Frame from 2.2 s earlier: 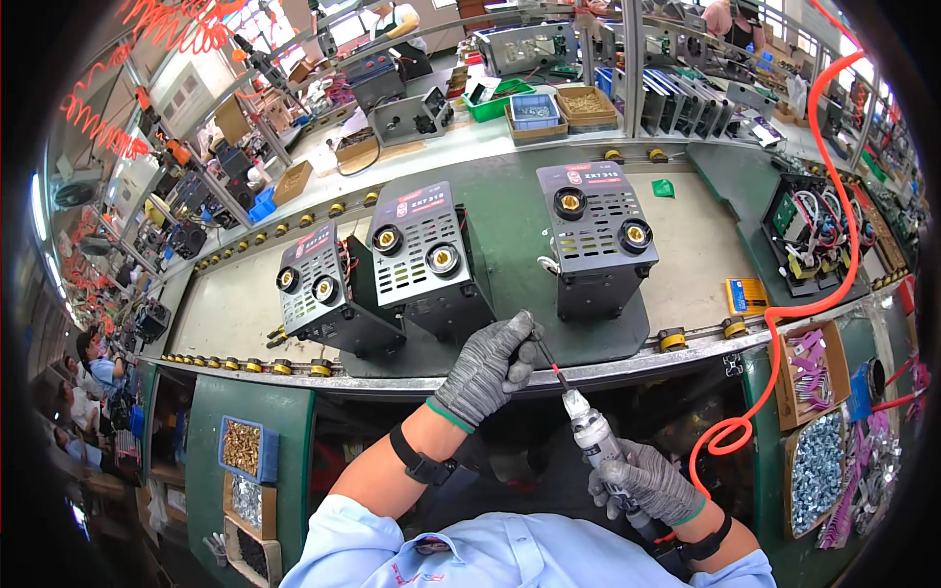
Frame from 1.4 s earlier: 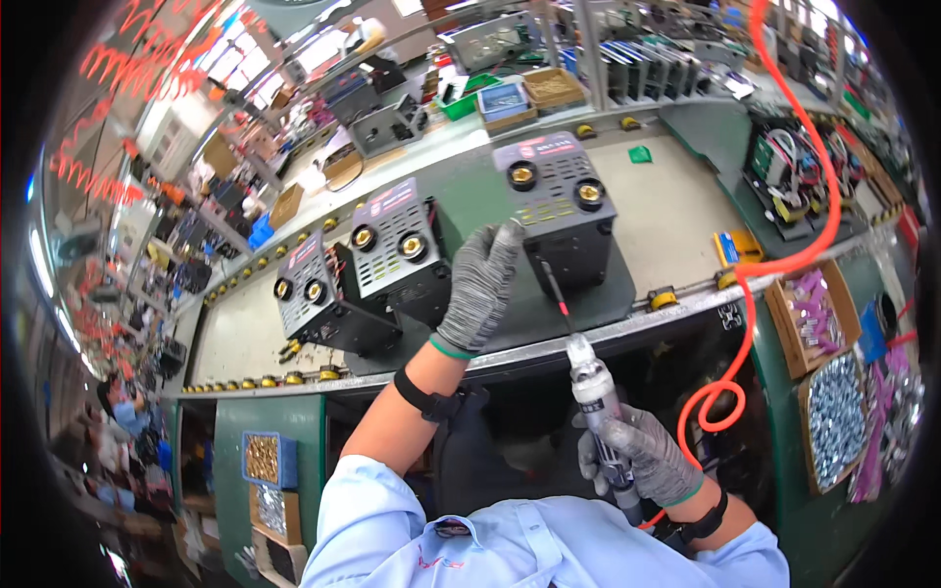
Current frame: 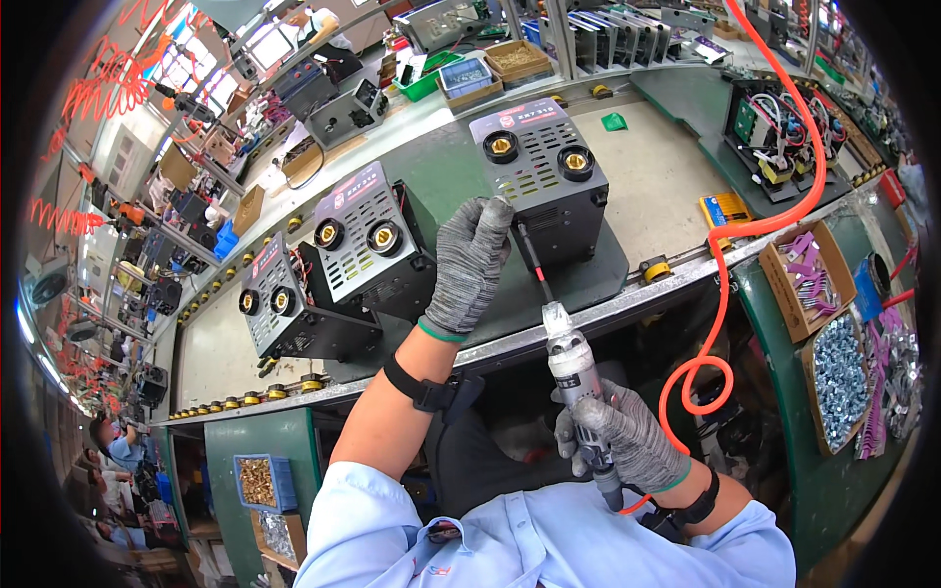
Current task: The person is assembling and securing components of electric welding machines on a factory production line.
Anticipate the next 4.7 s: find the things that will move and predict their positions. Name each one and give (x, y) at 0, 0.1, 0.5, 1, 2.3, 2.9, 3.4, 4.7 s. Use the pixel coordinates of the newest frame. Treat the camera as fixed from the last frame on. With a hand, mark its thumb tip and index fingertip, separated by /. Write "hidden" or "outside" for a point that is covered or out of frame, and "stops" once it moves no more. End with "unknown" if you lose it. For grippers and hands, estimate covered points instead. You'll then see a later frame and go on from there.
silver pneumatic screwdriver with orange air hose: (581, 394) (582, 395) (573, 394) (584, 394) (592, 396) (598, 420) (584, 417) (606, 419)
left hand: (503, 201)/(510, 226) (501, 200)/(509, 225) (500, 199)/(503, 223) (504, 203)/(507, 223) (472, 243)/(495, 258) (499, 281)/(513, 286) (490, 272)/(506, 287) (535, 238)/(545, 271)
right hand: (580, 404)/(558, 397) (579, 407)/(564, 404) (571, 401)/(557, 399) (627, 350)/(547, 405) (632, 358)/(559, 400) (609, 427)/(588, 425) (590, 427)/(575, 426) (622, 435)/(591, 431)

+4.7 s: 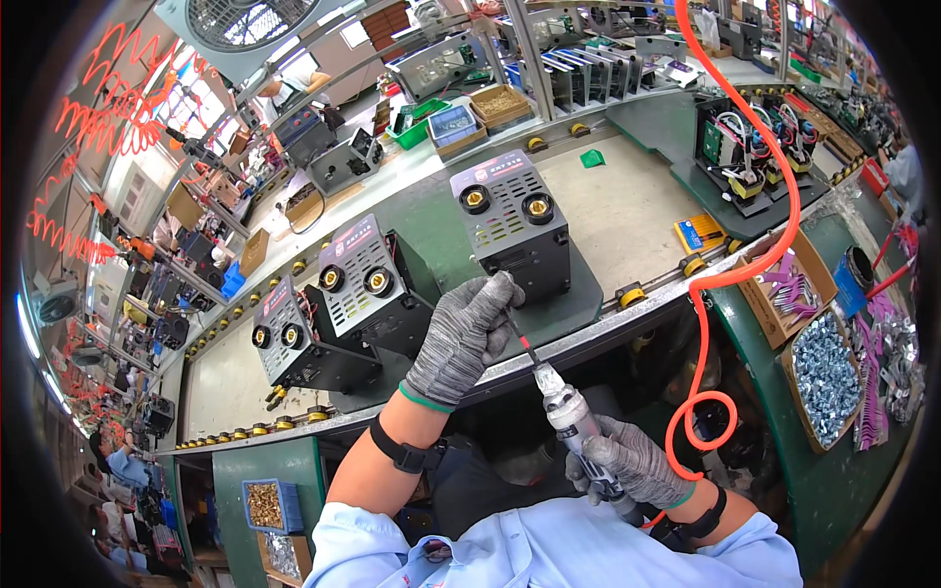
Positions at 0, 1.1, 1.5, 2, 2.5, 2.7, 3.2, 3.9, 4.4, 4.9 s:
silver pneumatic screwdriver with orange air hose: (579, 432) (584, 420) (606, 427) (614, 391) (620, 385) (627, 387) (645, 345) (606, 423) (524, 442) (493, 442)
left hand: (504, 276)/(517, 304) (499, 249)/(517, 274) (534, 253)/(533, 279) (555, 173)/(528, 183) (555, 181)/(531, 191) (548, 193)/(540, 197) (566, 199)/(562, 190) (491, 355)/(494, 369) (407, 363)/(419, 370) (399, 374)/(415, 362)
right hand: (590, 443)/(569, 445) (596, 431)/(569, 433) (635, 423)/(578, 445) (636, 377)/(592, 396) (632, 373)/(599, 394) (667, 363)/(611, 405) (649, 325)/(598, 375) (632, 383)/(580, 422) (519, 454)/(526, 442) (486, 451)/(501, 446)

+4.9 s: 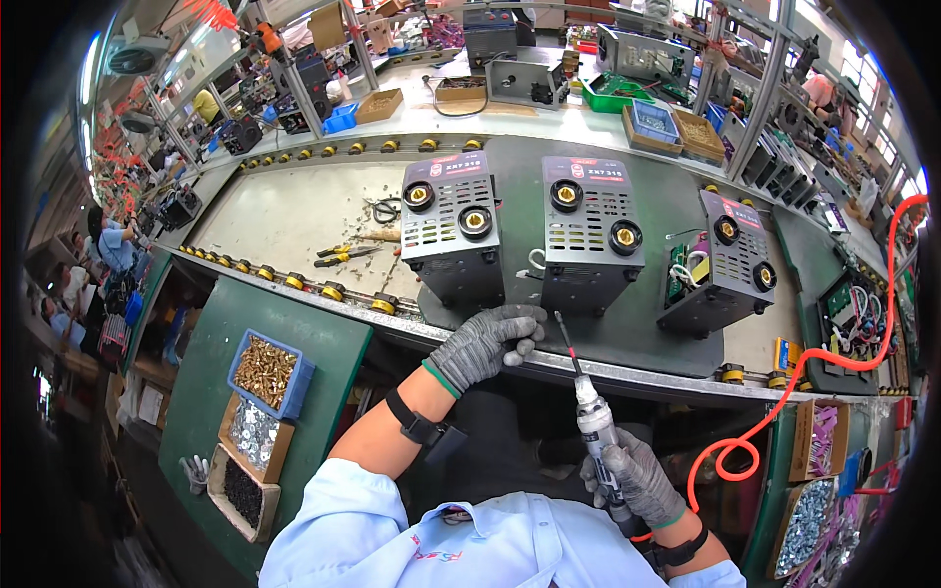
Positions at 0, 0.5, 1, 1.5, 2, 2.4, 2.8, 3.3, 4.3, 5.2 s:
silver pneumatic screwdriver with orange air hose: (601, 441) (593, 445) (597, 446) (603, 442) (587, 445) (594, 450) (592, 445) (619, 450) (593, 448) (616, 415)
left hand: (533, 322)/(545, 317) (531, 301)/(543, 317) (540, 296)/(542, 315) (528, 292)/(540, 306) (518, 288)/(526, 311) (531, 292)/(532, 317) (544, 289)/(535, 312) (541, 250)/(538, 265) (550, 266)/(539, 276) (580, 261)/(578, 263)
right hand: (609, 451)/(591, 444) (602, 451)/(580, 450) (613, 448)/(581, 456) (617, 449)/(585, 454) (598, 455)/(570, 453) (614, 451)/(575, 465) (602, 454)/(577, 458) (632, 461)/(599, 461) (612, 442)/(568, 453) (650, 411)/(583, 420)

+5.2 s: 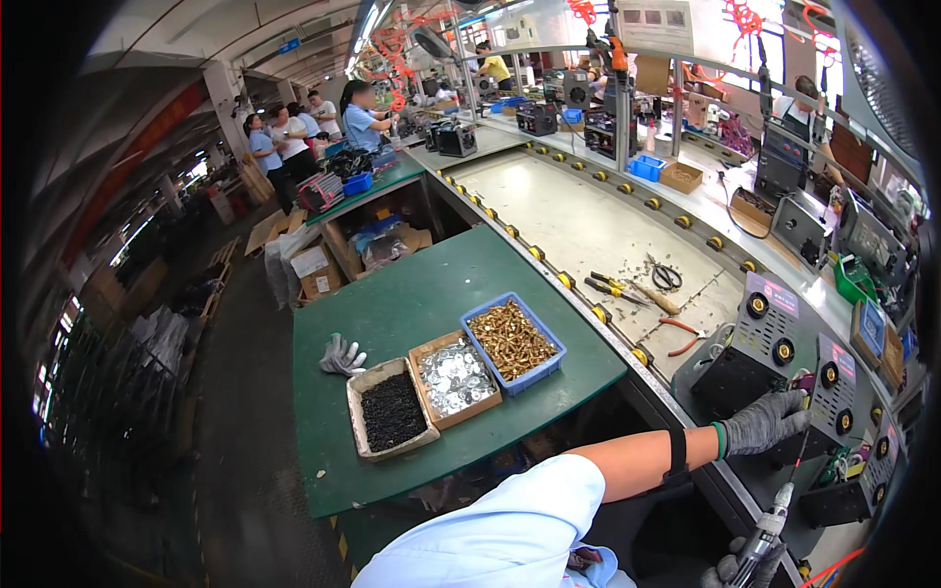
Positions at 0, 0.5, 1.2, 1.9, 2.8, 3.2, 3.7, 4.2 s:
silver pneumatic screwdriver with orange air hose: (760, 541) (753, 550) (728, 584) (726, 581) (732, 586) (734, 582) (743, 582) (751, 576)
left hand: (805, 418)/(799, 419) (781, 442)/(778, 433) (770, 469)/(769, 476) (774, 455)/(768, 462) (798, 454)/(776, 470) (811, 446)/(787, 465) (824, 448)/(802, 464) (828, 449)/(802, 467)
right hand: (781, 548)/(737, 534) (776, 555)/(732, 542) outside/(708, 587) outside/(707, 581) outside/(710, 584) outside/(712, 581) outside/(721, 583) outside/(730, 575)

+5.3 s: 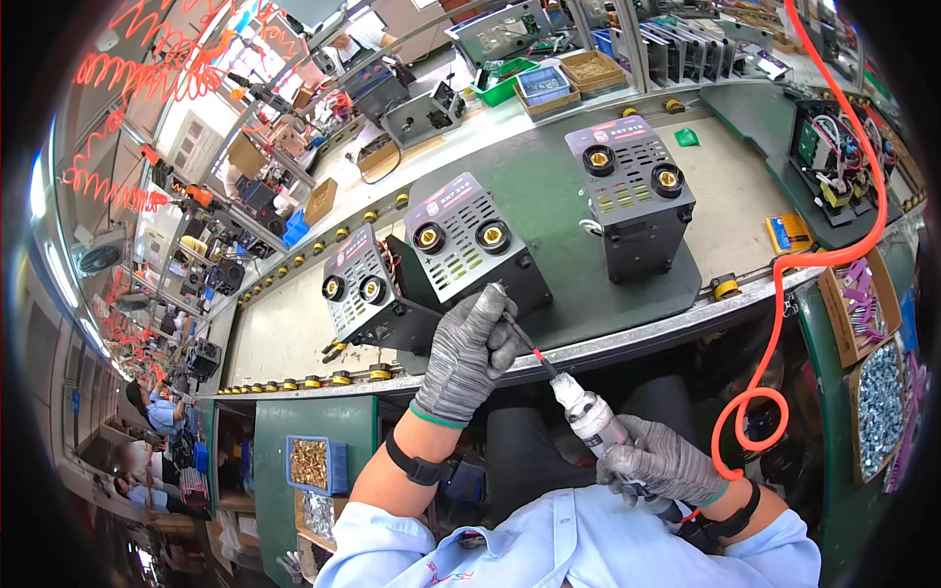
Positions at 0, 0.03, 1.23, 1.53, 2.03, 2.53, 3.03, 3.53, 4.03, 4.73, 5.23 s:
silver pneumatic screwdriver with orange air hose: (603, 435) (603, 436) (601, 404) (606, 403) (607, 399) (624, 383) (629, 381) (630, 418) (703, 265) (638, 141) (597, 294)
left hand: (491, 287)/(509, 315) (492, 288)/(508, 315) (509, 201)/(486, 214) (510, 201)/(486, 214) (513, 203)/(486, 214) (532, 199)/(510, 211) (531, 192)/(510, 207) (462, 309)/(460, 316) (461, 294)/(459, 300) (486, 360)/(498, 366) (412, 321)/(444, 319)
right hand: (607, 455)/(598, 449) (608, 454)/(598, 448) (608, 399)/(583, 415) (622, 386)/(584, 420) (625, 375)/(585, 423) (656, 347)/(595, 396) (660, 346)/(600, 395) (645, 434)/(623, 414) (695, 309)/(686, 234) (669, 165)/(626, 117) (627, 313)/(586, 265)

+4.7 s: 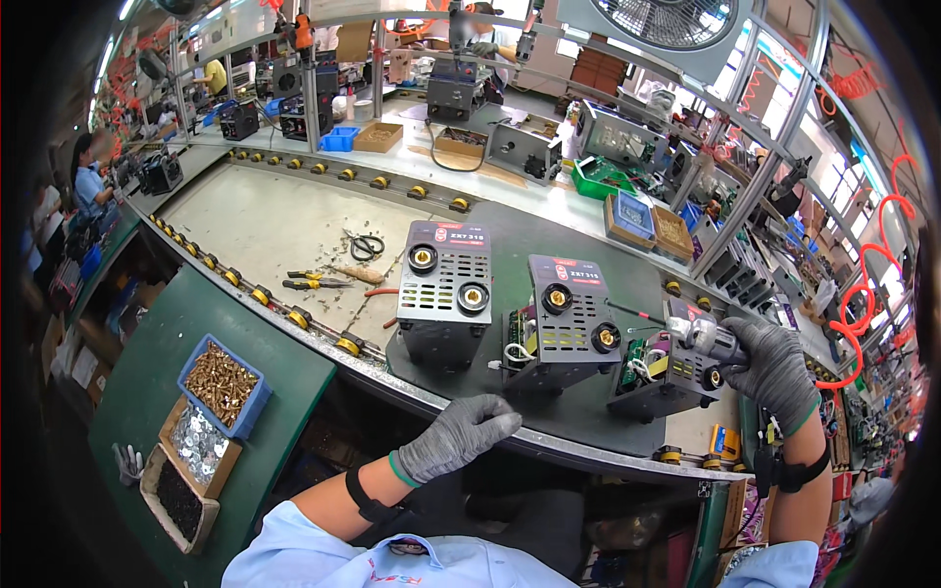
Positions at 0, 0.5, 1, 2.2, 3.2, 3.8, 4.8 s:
silver pneumatic screwdriver with orange air hose: (720, 344) (660, 427) (537, 437) (460, 487) (457, 495) (463, 490) (452, 491)
left hand: (518, 420)/(510, 425) (508, 359)/(530, 373) (399, 363)/(425, 373) (383, 355)/(398, 368) (418, 320)/(415, 339) (419, 315)/(409, 335) (401, 313)/(402, 330)
right hand: (726, 370)/(727, 325) (668, 449)/(669, 407) (532, 467)/(542, 429) (483, 485)/(457, 496) (481, 494)/(442, 496) (496, 471)/(437, 489) (492, 469)/(423, 485)

